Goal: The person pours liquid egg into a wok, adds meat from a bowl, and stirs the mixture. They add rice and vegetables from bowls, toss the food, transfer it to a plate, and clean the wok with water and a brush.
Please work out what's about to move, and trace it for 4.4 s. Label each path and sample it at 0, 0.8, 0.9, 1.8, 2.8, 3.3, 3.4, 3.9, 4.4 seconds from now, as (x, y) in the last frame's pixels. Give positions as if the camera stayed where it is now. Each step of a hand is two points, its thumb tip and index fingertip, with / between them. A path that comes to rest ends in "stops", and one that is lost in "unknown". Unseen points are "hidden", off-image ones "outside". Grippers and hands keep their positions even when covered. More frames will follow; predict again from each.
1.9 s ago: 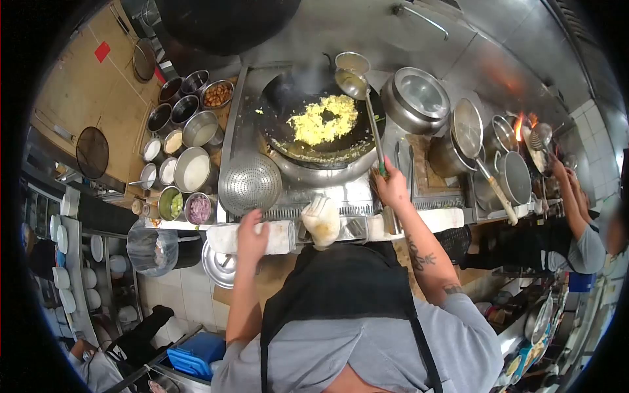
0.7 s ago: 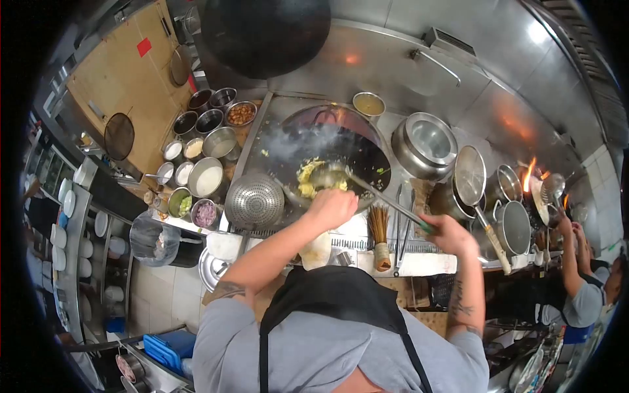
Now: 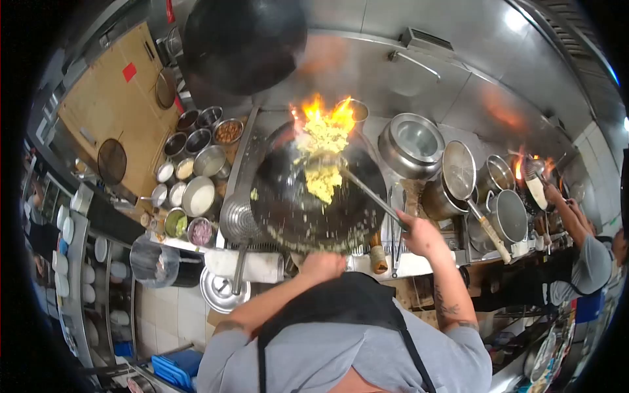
black wok: (318, 195) (323, 166) (321, 166) (324, 164) (321, 162) (312, 160) stops
long steel ladle: (366, 190) (370, 196) (360, 186) (405, 225) stops
steel rice bowl: hidden hidden hidden outside (492, 378) (339, 144) (313, 134) (363, 147) outside
left hand: (346, 253)/(336, 257) (346, 213)/(336, 219) (341, 224)/(332, 230) (333, 205)/(323, 202) (334, 207)/(322, 200) (305, 260)/(292, 240) (300, 258)/(284, 240) (308, 257)/(298, 244) (322, 256)/(324, 248)
right hand: (409, 235)/(399, 212) (418, 230)/(405, 211) (399, 231)/(393, 210) (444, 294)/(451, 288) (466, 387)/(466, 387) (372, 162)/(375, 166) (342, 152)/(343, 151) (382, 170)/(384, 170) outside

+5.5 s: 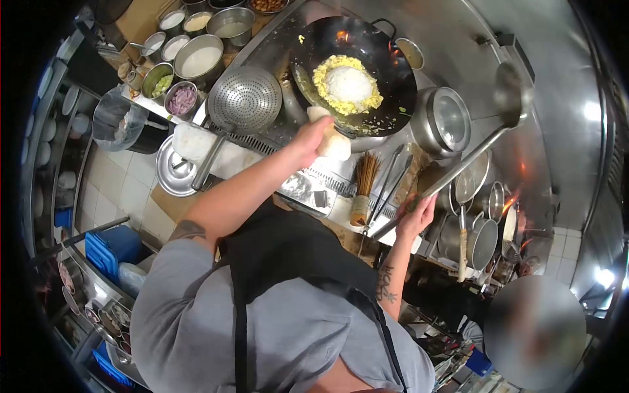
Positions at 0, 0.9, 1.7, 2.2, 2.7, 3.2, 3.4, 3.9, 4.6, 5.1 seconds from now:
black wok: (352, 77) (339, 103) (339, 114) (345, 111) (359, 97) (350, 85) (343, 99) (355, 77) (356, 91) (353, 78)
long steel ladle: (468, 160) (389, 149) (384, 151) (391, 148) (405, 154) (391, 131) (379, 133) (440, 63) (412, 72) (408, 76)
folded white cloth: (331, 139) (322, 170) (325, 196) (349, 167) (367, 155) (355, 140) (323, 180) (331, 134) (328, 159) (337, 136)
left hand: (333, 125)/(337, 131) (335, 151)/(339, 147) (343, 177)/(340, 169) (347, 155)/(350, 154) (363, 147)/(366, 151) (358, 141)/(362, 140) (335, 171)/(335, 169) (340, 127)/(343, 130) (341, 156)/(344, 158) (346, 125)/(350, 128)
right hand: (425, 197)/(429, 185) (414, 193)/(412, 180) (421, 206)/(422, 182) (427, 203)/(425, 181) (421, 198)/(417, 178) (403, 182)/(400, 161) (390, 202)/(387, 180) (491, 21)/(483, 36) (466, 41)/(465, 51) (458, 45)/(457, 59)

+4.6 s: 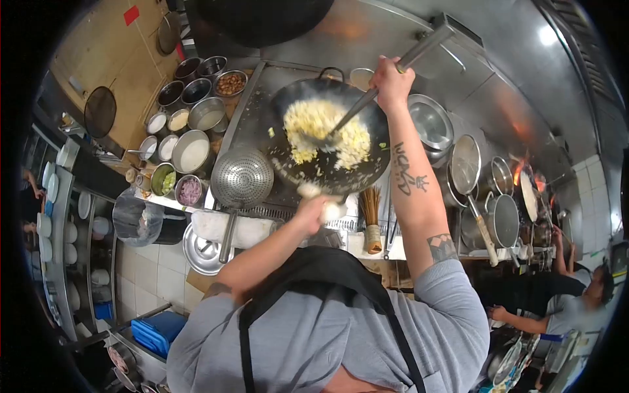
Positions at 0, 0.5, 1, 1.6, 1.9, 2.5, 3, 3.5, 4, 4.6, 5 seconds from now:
black wok: (329, 136) (323, 124) (324, 137) (322, 139) (319, 151) (319, 124) (317, 123) (321, 133) (327, 129) (332, 126) (328, 135)
long steel ladle: (362, 102) (358, 108) (382, 105) (364, 115) (387, 94) (376, 105) (375, 97) (362, 106) (363, 113) (376, 105) (389, 112)
folded white cloth: (325, 204) (326, 182) (328, 197) (332, 190) (323, 225) (324, 182) (324, 182) (323, 189) (319, 191) (321, 182) (326, 193)
left hand: (332, 200)/(336, 200) (328, 171)/(333, 172) (329, 186)/(335, 186) (333, 186)/(336, 188) (331, 219)/(331, 211) (326, 172)/(330, 173) (328, 172)/(332, 174) (326, 187)/(332, 189) (326, 185)/(333, 187) (323, 169)/(329, 172) (325, 180)/(331, 181)
right hand: (385, 54)/(388, 65) (379, 64)/(383, 77) (397, 55)/(399, 63) (387, 56)/(391, 63) (425, 35)/(430, 47) (405, 64)/(408, 71) (393, 62)/(398, 73) (383, 59)/(388, 69) (379, 65)/(384, 76) (380, 71)/(385, 83) (410, 66)/(414, 76)

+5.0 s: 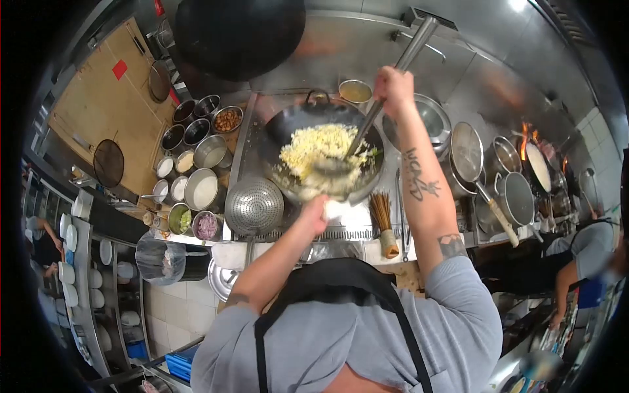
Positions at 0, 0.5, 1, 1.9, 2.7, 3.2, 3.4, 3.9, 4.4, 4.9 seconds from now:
black wok: (322, 151) (312, 175) (313, 168) (321, 162) (329, 168) (324, 141) (324, 141) (322, 141) (319, 172) (319, 160)
long steel ladle: (371, 118) (358, 106) (352, 96) (377, 131) (378, 114) (400, 124) (362, 130) (374, 133) (369, 128) (376, 145)
folded white cloth: (332, 206) (328, 253) (330, 239) (333, 221) (333, 248) (303, 226) (310, 228) (331, 198) (336, 247) (344, 216)
left hand: (328, 194)/(335, 194) (330, 237)/(333, 233) (333, 231)/(332, 225) (326, 203)/(332, 199) (330, 233)/(332, 228) (293, 214)/(306, 212) (304, 224)/(311, 220) (328, 188)/(332, 190) (337, 228)/(339, 224) (339, 207)/(342, 206)
right hand: (380, 69)/(386, 78) (371, 56)/(381, 69) (371, 24)/(382, 35) (392, 65)/(398, 74) (416, 66)/(417, 75) (425, 89)/(431, 96) (389, 90)/(396, 97) (405, 97)/(411, 103) (400, 92)/(408, 103) (403, 87)/(411, 98)

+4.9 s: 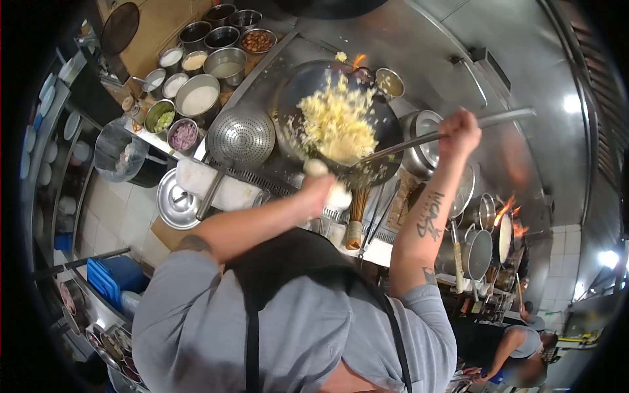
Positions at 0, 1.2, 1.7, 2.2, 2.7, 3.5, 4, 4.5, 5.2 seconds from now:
black wok: (339, 126) (331, 124) (338, 106) (343, 105) (353, 122) (347, 123) (345, 129) (346, 121) (342, 109)
long steel ladle: (408, 144) (408, 118) (403, 118) (420, 123) (402, 118) (417, 109) (419, 130) (412, 112) (401, 109)
folded white cloth: (333, 191) (326, 191) (328, 167) (330, 169) (325, 183) (322, 174) (324, 195) (328, 181) (328, 167)
left hand: (333, 180)/(335, 180) (332, 187)/(329, 184) (334, 157)/(335, 158) (334, 157)/(338, 161) (327, 177)/(331, 179) (324, 162)/(329, 164) (329, 177)/(331, 174) (329, 177)/(331, 178) (335, 154)/(338, 158)
right hand: (462, 112)/(463, 125) (479, 94)/(478, 110) (453, 105)/(453, 114) (461, 101)/(460, 108) (439, 100)/(436, 107) (442, 76)/(440, 91) (451, 89)/(454, 98) (447, 73)/(448, 84) (445, 80)/(445, 93)

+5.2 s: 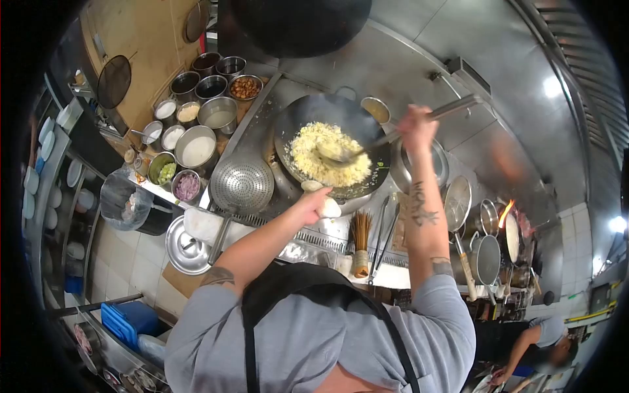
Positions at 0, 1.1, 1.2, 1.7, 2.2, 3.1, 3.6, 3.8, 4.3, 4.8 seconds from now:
black wok: (331, 147) (329, 160) (322, 171) (322, 142) (330, 145) (340, 151) (335, 163) (334, 163) (333, 166) (337, 145)
long steel ladle: (384, 140) (379, 139) (393, 132) (384, 144) (371, 149) (386, 152) (400, 155) (385, 138) (392, 136) (404, 147)
folded white cloth: (326, 203) (312, 223) (315, 251) (296, 220) (330, 205) (328, 207) (327, 226) (321, 232) (318, 240) (327, 206)
left hand: (331, 191)/(335, 194) (321, 221)/(321, 219) (318, 235)/(317, 229) (296, 210)/(304, 213) (332, 197)/(334, 200) (331, 195)/(333, 197) (331, 211)/(335, 211) (326, 225)/(328, 225) (323, 226)/(324, 225) (332, 192)/(335, 197)
right hand: (420, 104)/(422, 116) (421, 107)/(424, 118) (448, 97)/(448, 111) (429, 113)/(429, 124) (412, 104)/(418, 113) (411, 121)/(413, 133) (427, 100)/(430, 107) (410, 104)/(415, 115) (426, 103)/(429, 115) (432, 111)/(432, 121)

